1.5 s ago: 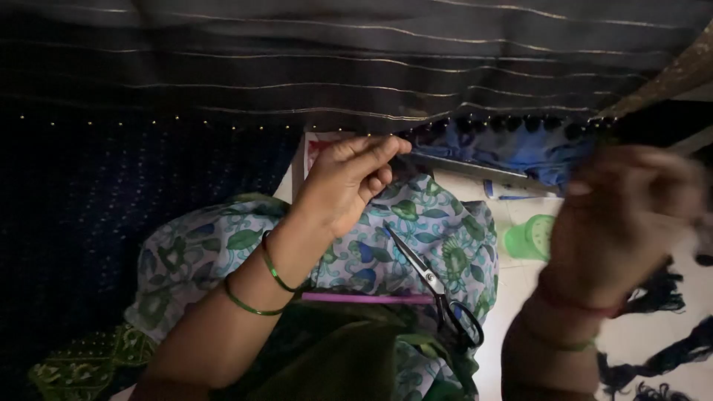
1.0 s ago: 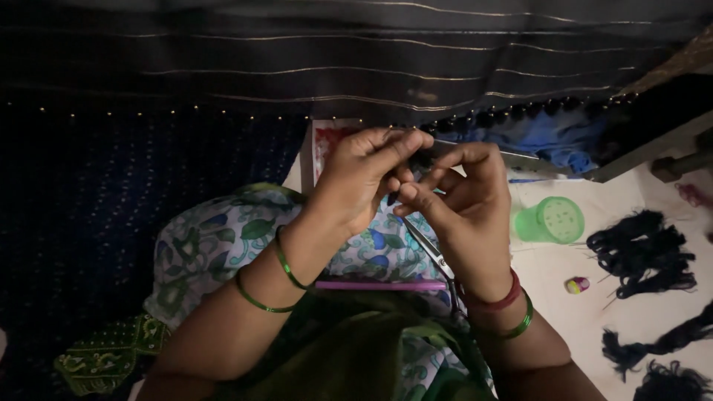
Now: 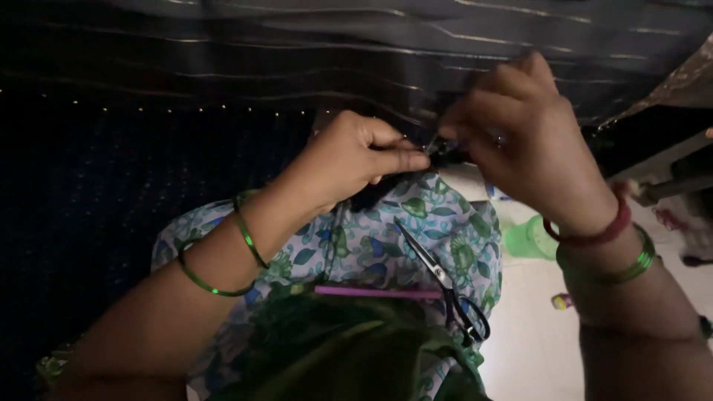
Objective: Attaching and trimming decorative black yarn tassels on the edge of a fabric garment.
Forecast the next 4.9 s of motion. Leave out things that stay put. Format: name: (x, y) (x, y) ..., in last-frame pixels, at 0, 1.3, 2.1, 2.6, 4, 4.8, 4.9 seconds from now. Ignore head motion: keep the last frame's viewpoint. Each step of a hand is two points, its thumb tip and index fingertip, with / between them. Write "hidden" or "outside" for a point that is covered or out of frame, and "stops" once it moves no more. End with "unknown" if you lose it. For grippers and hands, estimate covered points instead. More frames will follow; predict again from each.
black yarn bundle on a needle: (384, 184) (378, 181) (382, 183) (384, 185) (396, 174) stops
sheer black saree with gold stripes: (362, 61) (367, 57) (383, 51) (390, 62) (395, 60) (382, 61) (385, 61)
left hand: (423, 162)/(417, 161) (396, 153)/(402, 141) (395, 145)/(393, 140) (400, 153)/(403, 142) (405, 154)/(404, 142) (404, 153)/(399, 148) (395, 149)/(388, 143)
right hand: (459, 133)/(455, 125) (427, 151)/(427, 140) (404, 124)/(401, 107) (423, 156)/(422, 147) (422, 141)/(422, 139) (414, 147)/(411, 146) (415, 148)/(413, 147)

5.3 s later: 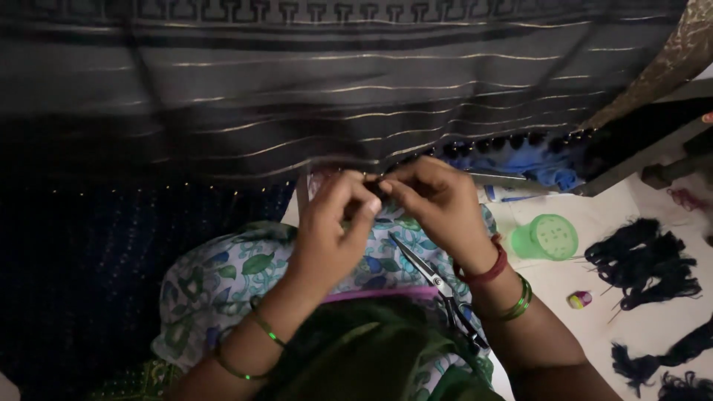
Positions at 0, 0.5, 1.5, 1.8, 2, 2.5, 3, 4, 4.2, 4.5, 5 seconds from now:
black yarn bundle on a needle: (377, 195) hidden hidden hidden (383, 227) (389, 206) (400, 226) (398, 204) (386, 215) (367, 232) (364, 203)
sheer black saree with gold stripes: (351, 95) (349, 101) (334, 102) (328, 96) (340, 102) (359, 109) (360, 109) (339, 112) (343, 114) (335, 109) (341, 101)
left hand: (376, 203)/(371, 198) (379, 202)/(383, 191) (365, 200)/(367, 188) (376, 207)/(374, 203) (374, 226)/(380, 218) (392, 220)/(383, 212) (383, 213)/(386, 205) (387, 215)/(389, 206) (391, 218)/(391, 208) (377, 200)/(377, 200) (387, 203)/(384, 200)
right hand: (389, 186)/(389, 183) (414, 203)/(400, 193) (385, 196)/(375, 183) (393, 204)/(388, 196) (405, 181)/(400, 179) (404, 215)/(404, 213) (418, 212)/(416, 199) (406, 227)/(400, 218) (401, 202)/(400, 196) (396, 201)/(388, 197) (411, 198)/(409, 191)

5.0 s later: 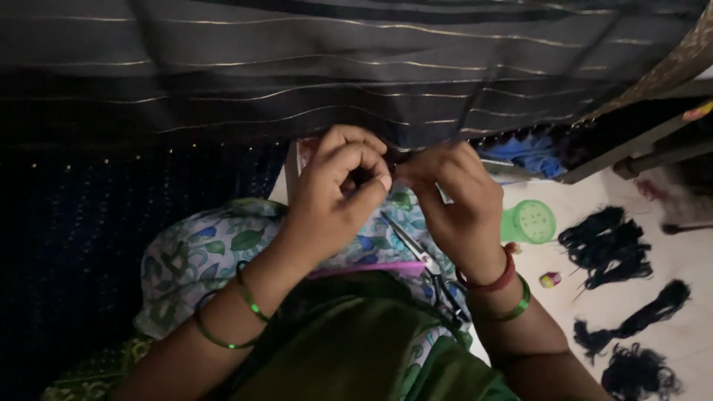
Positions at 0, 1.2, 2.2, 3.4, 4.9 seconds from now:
black-handled metal scissors: (432, 270) (432, 270) (463, 309) (464, 222) (446, 176)
black yarn bundle on a needle: (362, 180) (365, 213) (370, 174) (353, 162) (357, 188)
sheer black saree with gold stripes: (345, 72) (323, 83) (391, 93) (340, 73) (355, 71)
left hand: (385, 181)/(382, 178) (356, 170)/(350, 175) (377, 167)/(370, 165) (350, 118)/(353, 103) (364, 165)/(364, 166)
right hand: (408, 177)/(408, 169) (402, 184)/(411, 185) (467, 343)/(472, 325) (474, 277)/(484, 268) (477, 218)/(483, 198)

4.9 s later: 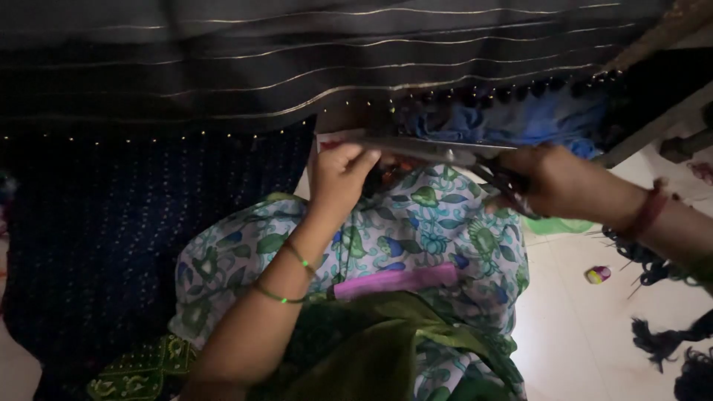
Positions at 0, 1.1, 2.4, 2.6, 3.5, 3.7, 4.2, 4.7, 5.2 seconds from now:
black-handled metal scissors: (462, 159) (422, 265) stops
pink plastic comb: (396, 281) (396, 281) (396, 281) (396, 281) (381, 281) (377, 284) (454, 307) (468, 295) (461, 288)
black yarn bundle on a needle: (371, 178) (318, 232) (410, 200) (537, 177) (364, 156) (440, 173) (593, 208) (493, 229) (489, 226)
sheer black saree with gold stripes: (356, 58) (457, 93) stops
left hand: (375, 154)/(376, 156) (286, 264)/(299, 259) (381, 227)/(365, 225) (366, 219)/(361, 214) (375, 160)/(377, 149) (437, 169)/(437, 165) (575, 209)/(576, 206) (457, 230)/(463, 230) (452, 228)/(457, 229)
right hand: (497, 199)/(502, 179) (362, 200)/(350, 192) (526, 143)/(512, 132) (657, 139)/(626, 139) (427, 287)/(410, 276) (421, 293)/(417, 284) (488, 334)/(488, 321) (573, 302)/(576, 294) (496, 317)/(491, 287)

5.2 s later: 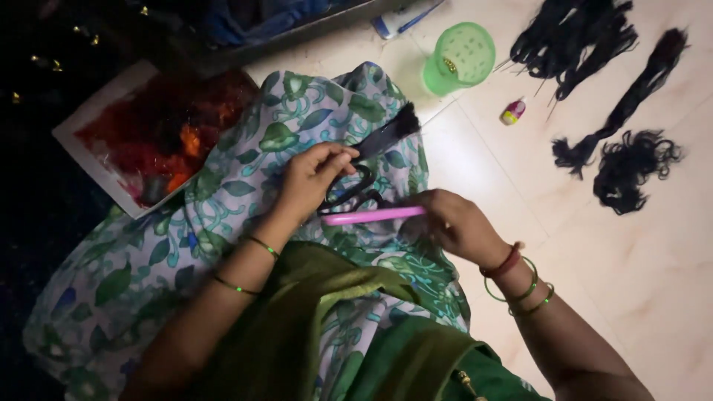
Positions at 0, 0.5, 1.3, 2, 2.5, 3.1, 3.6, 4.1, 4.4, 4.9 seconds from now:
pink plastic comb: (384, 214) (384, 120) (415, 87) (386, 114) (389, 110) (370, 139) (397, 107) (435, 87) (418, 99) (382, 133)
black yarn bundle on a needle: (385, 135) (387, 146) (393, 143) (375, 155) (371, 157) (370, 160) (369, 154) (370, 155) (372, 156) (362, 160)
left hand: (346, 156)/(353, 154) (357, 183)/(363, 182) (357, 176)/(361, 173) (333, 189)/(337, 186) (328, 193)/(333, 190) (324, 194)/(329, 190) (322, 196)/(327, 193) (317, 196)/(320, 193) stops
right hand: (429, 227)/(413, 200) (412, 157)/(412, 142) (427, 128)/(434, 125) (430, 142)/(431, 139) (431, 142)/(430, 131) (422, 164)/(418, 151) (436, 140)/(436, 128) (445, 135)/(449, 126) (431, 148)/(438, 133) (421, 174)/(415, 154)

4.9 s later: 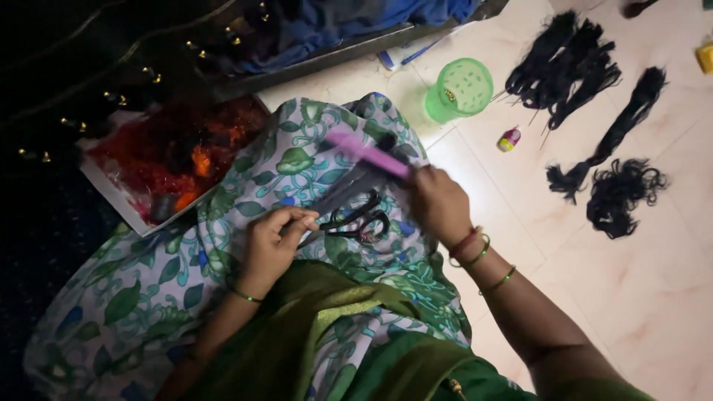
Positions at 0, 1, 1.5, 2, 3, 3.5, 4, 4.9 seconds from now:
pink plastic comb: (374, 155) (270, 292) stops
black yarn bundle on a needle: (354, 182) (321, 176) (282, 170) (245, 211) (196, 196) (194, 193) (196, 194) (151, 256)
sheer black saree with gold stripes: (111, 58) (111, 58) (111, 58) (133, 62) (130, 103) (131, 102) (126, 102) (117, 96)
left hand: (310, 217)/(313, 214) (268, 236)/(252, 211) (224, 209)/(207, 187) (158, 172)/(165, 165) (188, 233)/(187, 225) (188, 232)/(205, 218) (182, 238)/(194, 230) (176, 243)/(176, 212)
right hand: (413, 195)/(407, 176) (240, 246)/(218, 235) (371, 31)/(361, 29) (277, 145)/(277, 136) (226, 185)/(182, 191) (217, 182)/(185, 187) (216, 182)/(187, 187) (169, 225)/(152, 233)

